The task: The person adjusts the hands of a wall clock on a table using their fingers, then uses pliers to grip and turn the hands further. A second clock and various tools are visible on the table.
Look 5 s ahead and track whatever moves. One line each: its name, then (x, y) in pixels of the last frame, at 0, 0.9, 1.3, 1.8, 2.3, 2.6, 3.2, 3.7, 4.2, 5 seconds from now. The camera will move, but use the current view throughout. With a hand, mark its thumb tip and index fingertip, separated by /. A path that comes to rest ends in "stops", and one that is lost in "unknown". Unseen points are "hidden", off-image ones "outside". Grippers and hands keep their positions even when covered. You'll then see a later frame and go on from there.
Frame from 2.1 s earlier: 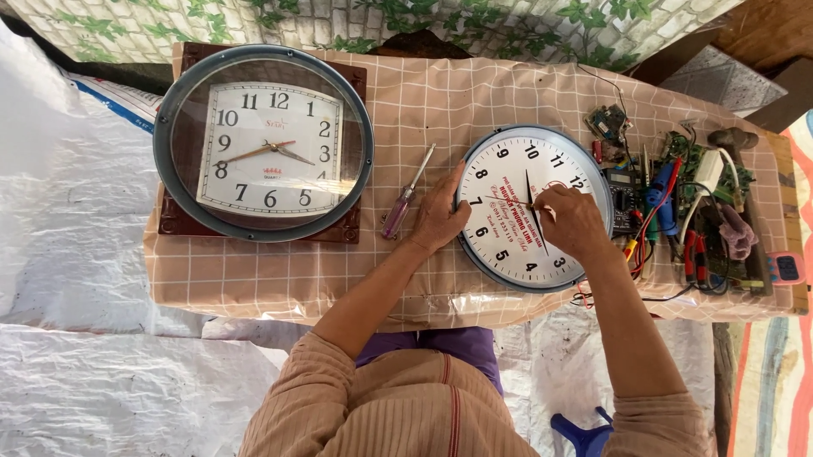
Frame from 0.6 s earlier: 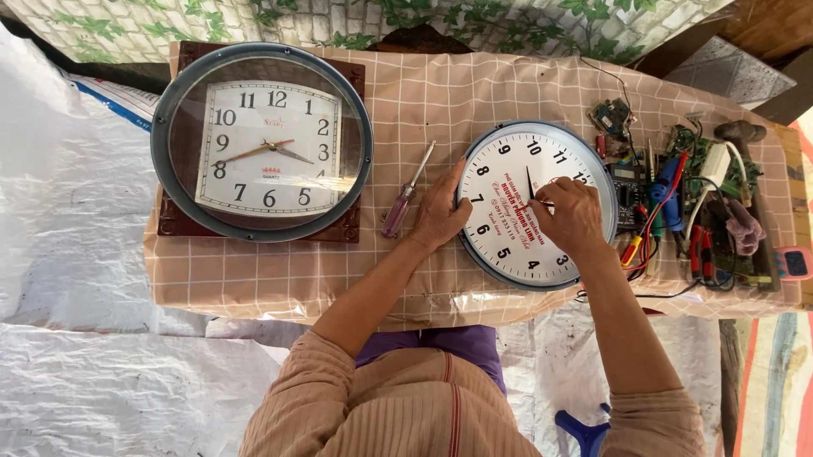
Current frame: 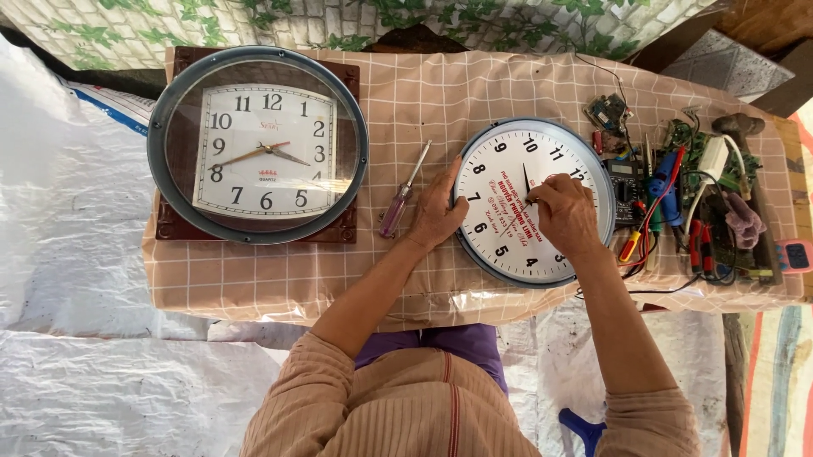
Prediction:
right hand: (541, 199)/(530, 201) (562, 209)/(560, 208) (552, 179)/(549, 176) (506, 199)/(499, 199) (557, 219)/(546, 224) (546, 206)/(543, 202) (559, 206)/(543, 209) (539, 196)/(534, 195) (532, 212)/(525, 204) (541, 201)/(530, 200)

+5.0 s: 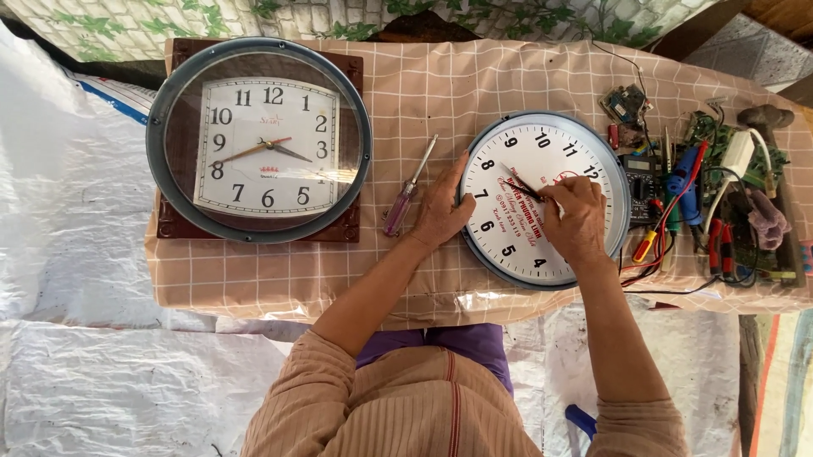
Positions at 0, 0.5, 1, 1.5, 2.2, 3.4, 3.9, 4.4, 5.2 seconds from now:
right hand: (553, 199)/(541, 199) (575, 210)/(563, 200) (568, 215)/(546, 216) (547, 201)/(545, 198) (551, 199)/(547, 197) (548, 198)/(549, 202) (547, 196)/(549, 197) (550, 197)/(550, 195) (542, 195)/(552, 199)

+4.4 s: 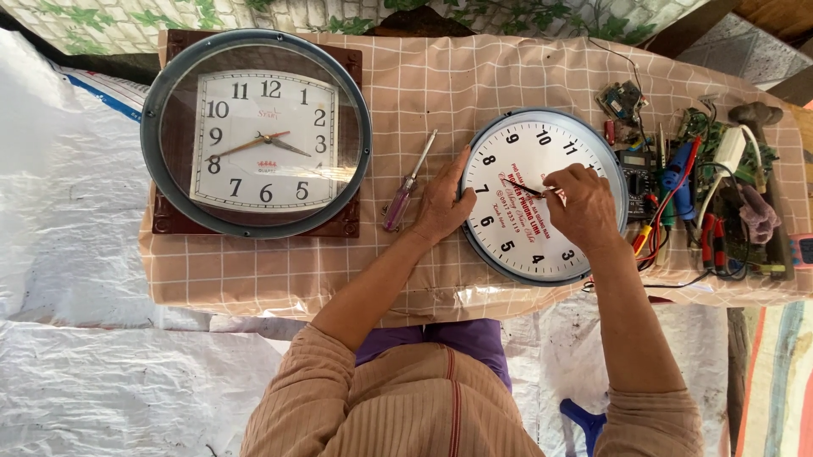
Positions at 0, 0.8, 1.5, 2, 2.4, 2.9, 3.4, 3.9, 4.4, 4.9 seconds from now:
red and black pliers: (711, 239) (711, 239) (711, 239) (711, 239) (711, 239) (711, 239) (711, 239) (711, 239) (711, 239) (730, 236)
left hand: (468, 189)/(468, 146) (468, 190)/(470, 147) (468, 192)/(470, 148) (469, 192)/(472, 151) (465, 191)/(471, 148) (467, 191)/(471, 148) (472, 186)/(470, 148) (476, 177)/(466, 146) stops
right hand: (548, 192)/(548, 190) (540, 190)/(550, 194) (541, 189)/(552, 200) (543, 193)/(547, 196) (546, 192)/(548, 195) (540, 194)/(548, 193) (620, 214)/(623, 212) (646, 239)/(651, 234) (695, 252)/(704, 249) (736, 250)/(738, 259)

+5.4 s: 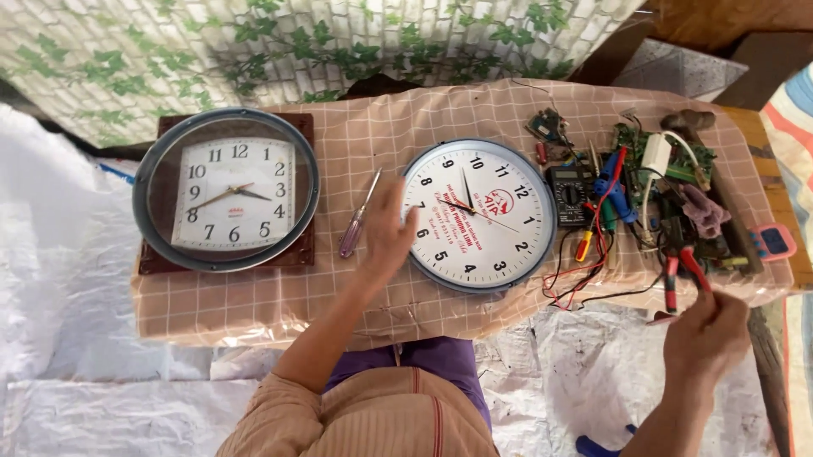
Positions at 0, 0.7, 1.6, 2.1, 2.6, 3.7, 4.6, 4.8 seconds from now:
red and black pliers: (681, 260) (505, 246) (494, 227) (483, 220) (485, 221) (488, 212) (492, 208) (493, 201)
left hand: (414, 205)/(406, 181) (481, 298)/(479, 251) (506, 190)/(513, 181) (509, 189)/(511, 177) (511, 191)/(516, 178) (514, 190)/(523, 171) (515, 190)/(522, 171) (506, 192)/(514, 156)
right hand: (709, 294)/(708, 297) (551, 280)/(530, 287) (492, 258)/(489, 235) (490, 242)/(488, 231) (493, 239)/(492, 231) (493, 221)/(492, 218) (475, 201)/(486, 179) (496, 189)/(499, 171)

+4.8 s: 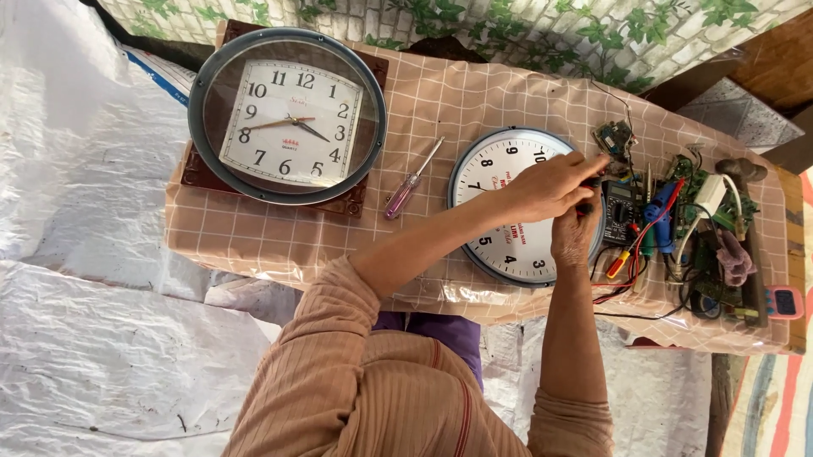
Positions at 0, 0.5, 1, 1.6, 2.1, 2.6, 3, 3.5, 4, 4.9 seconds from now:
red and black pliers: (567, 198) (560, 201) (556, 203) (543, 202) (552, 192) (554, 195) (555, 195) (557, 196) (564, 198) (556, 202)
set of black and red clock hands: hidden (524, 205) (508, 195) (522, 208) (530, 204) (532, 205) (532, 205) (532, 205) (533, 208) (523, 203)
left hand: (586, 192)/(607, 158) (503, 202)/(512, 194) (549, 219)/(544, 203) (528, 205)/(533, 198) (535, 195)/(538, 188) (540, 195)/(541, 191) (541, 197)/(542, 194) (546, 200)/(547, 193) (541, 203)/(548, 199) (505, 214)/(518, 194)
right hand: (569, 187)/(577, 169) (574, 189)/(586, 164) (567, 186)/(576, 176) (578, 191)/(572, 182) (587, 184)/(581, 178) (589, 186)/(584, 181) (587, 187)/(584, 180) (583, 188)/(582, 179) (532, 196)/(627, 168) (549, 201)/(608, 165)

